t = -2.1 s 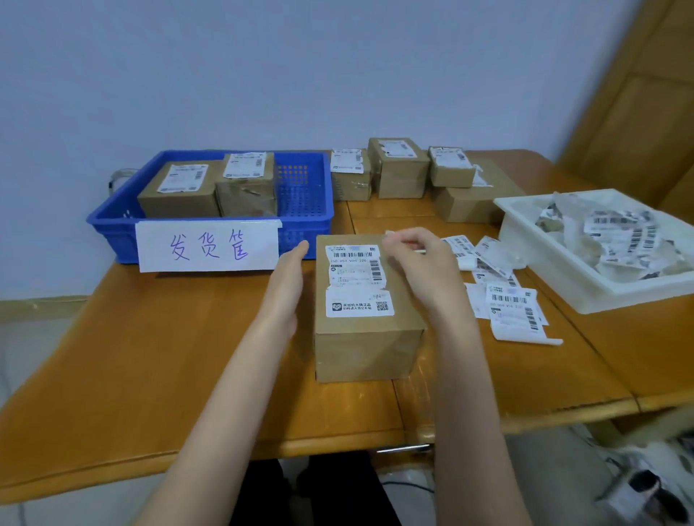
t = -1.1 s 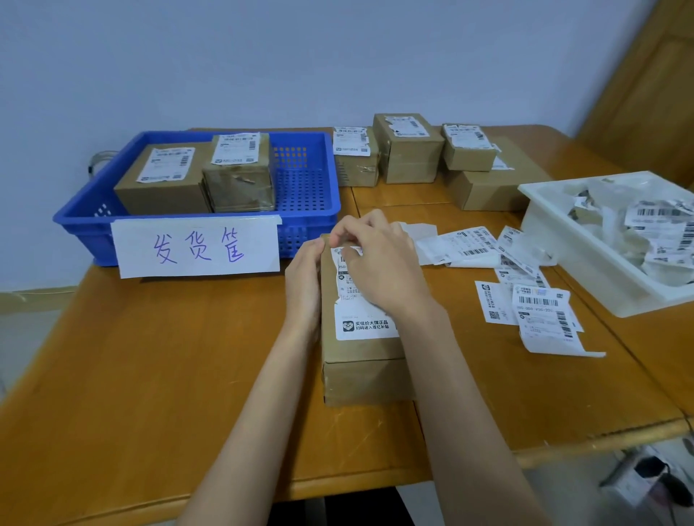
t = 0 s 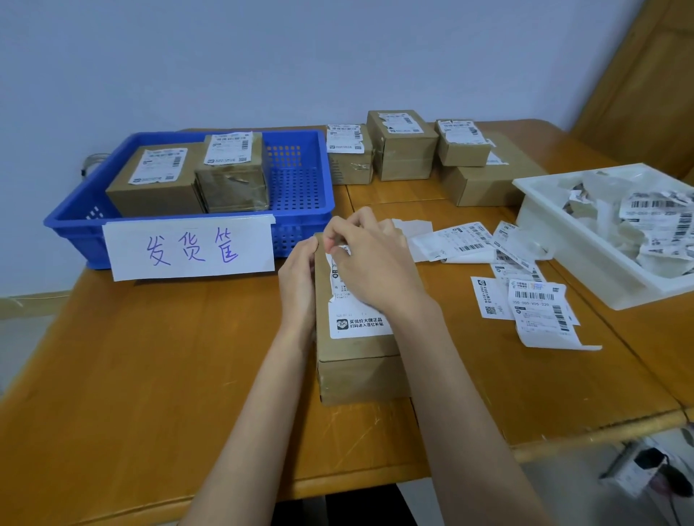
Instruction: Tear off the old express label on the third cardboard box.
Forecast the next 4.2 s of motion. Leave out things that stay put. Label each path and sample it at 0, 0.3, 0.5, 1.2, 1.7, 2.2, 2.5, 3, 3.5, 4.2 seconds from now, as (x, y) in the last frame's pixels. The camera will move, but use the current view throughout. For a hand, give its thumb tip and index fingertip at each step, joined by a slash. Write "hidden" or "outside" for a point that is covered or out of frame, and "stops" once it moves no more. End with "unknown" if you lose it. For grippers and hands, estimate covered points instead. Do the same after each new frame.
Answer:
white express shipping label: (352, 297) (352, 296) (352, 297) (354, 297) (353, 300) (353, 299) (352, 298) (354, 296) (352, 296) (340, 320)
right hand: (334, 244)/(326, 247) (332, 242)/(320, 243) (332, 241)/(323, 245) (338, 242)/(326, 244) (333, 239)/(323, 243) (308, 253)/(331, 247) (324, 252)/(333, 252) (318, 242)/(334, 251) (345, 235)/(342, 251) (332, 240)/(345, 239)

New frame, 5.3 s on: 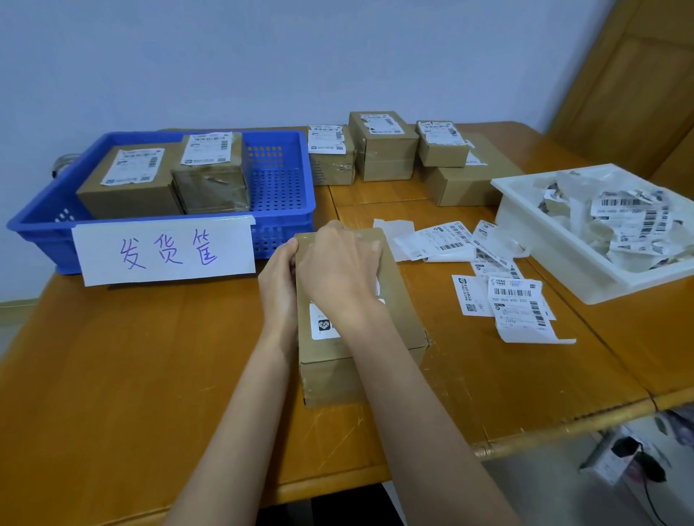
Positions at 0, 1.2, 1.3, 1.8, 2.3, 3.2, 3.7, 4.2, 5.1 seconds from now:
white express shipping label: (324, 319) (337, 300) (338, 296) stops
right hand: (312, 235)/(322, 237) (318, 237)/(321, 218) (319, 238)/(323, 223) (324, 244)/(320, 245) (341, 242)/(320, 240) (332, 247)/(326, 246) (342, 242)/(330, 237) (340, 242)/(323, 230) (341, 237)/(334, 235)

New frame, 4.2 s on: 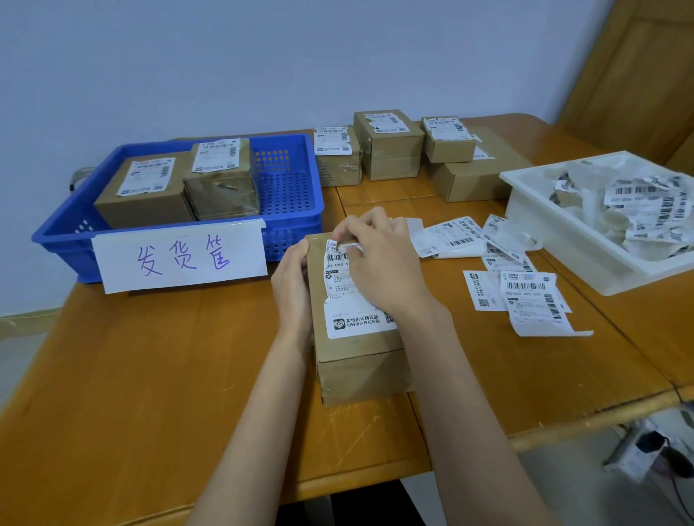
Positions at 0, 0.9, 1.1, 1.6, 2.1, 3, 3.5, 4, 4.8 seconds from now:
white express shipping label: (351, 291) (350, 292) (348, 292) (349, 292) (355, 290) (355, 290) (353, 291) (338, 307) (338, 304)
right hand: (350, 242)/(332, 231) (350, 237)/(343, 235) (354, 238)/(346, 236) (347, 233)/(344, 233) (365, 250)/(349, 215) (370, 247)/(374, 211) (365, 238)/(365, 242) (305, 247)/(339, 267) (339, 236)/(346, 254)

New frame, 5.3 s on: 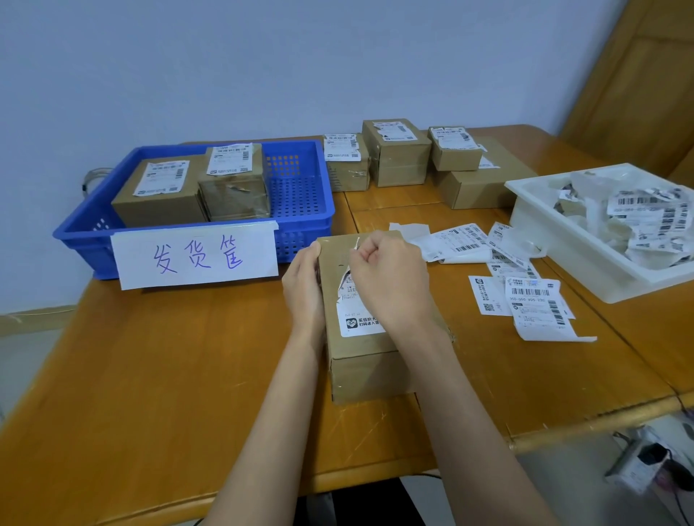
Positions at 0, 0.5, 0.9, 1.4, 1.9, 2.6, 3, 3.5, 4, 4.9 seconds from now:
white express shipping label: (355, 299) (369, 288) (361, 291) (360, 289) (361, 292) (357, 298) (361, 296) (361, 300) (359, 296) (357, 286)
right hand: (356, 247)/(360, 269) (400, 247)/(385, 247) (384, 245)/(378, 247) (364, 251)/(369, 232) (369, 248)/(362, 253) (354, 257)/(331, 241) (365, 256)/(356, 241) (352, 248)/(351, 255) (361, 235)/(362, 229) (337, 266)/(349, 276)

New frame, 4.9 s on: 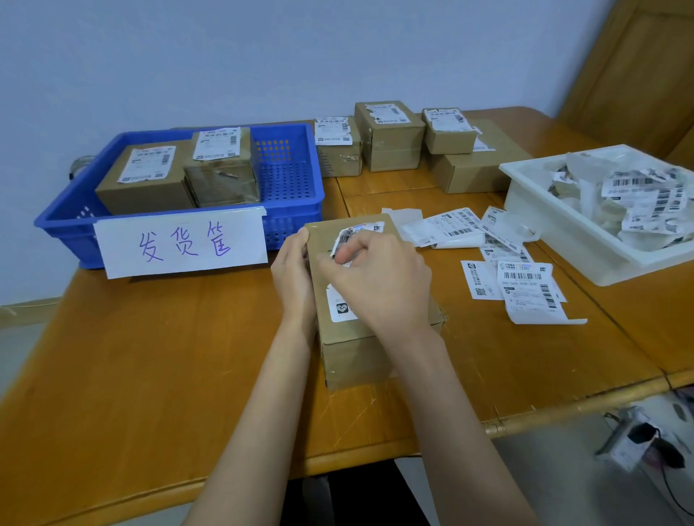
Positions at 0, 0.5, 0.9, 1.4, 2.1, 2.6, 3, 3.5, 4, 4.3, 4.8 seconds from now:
right hand: (324, 251)/(337, 262) (344, 247)/(351, 266) (324, 237)/(352, 234) (380, 212)/(386, 217) (387, 238)/(366, 235) (369, 242)/(391, 218) (363, 238)/(355, 233) (359, 262)/(357, 209) (371, 249)/(378, 230) (371, 248)/(375, 232) (368, 254)/(371, 230)

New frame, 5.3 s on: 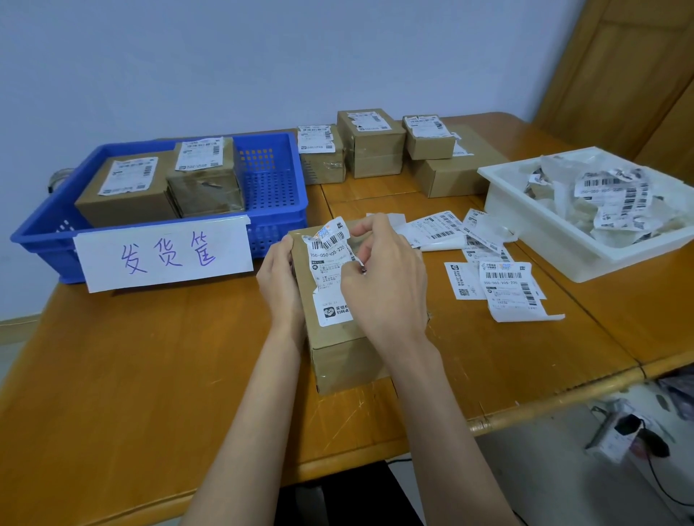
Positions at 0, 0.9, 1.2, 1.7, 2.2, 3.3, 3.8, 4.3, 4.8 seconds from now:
right hand: (350, 259)/(349, 229) (315, 263)/(312, 257) (323, 292)/(316, 293) (322, 274)/(325, 289) (332, 278)/(312, 291) (328, 293)/(313, 296) (329, 275)/(325, 284) (322, 292)/(309, 268) (316, 316)/(308, 285)

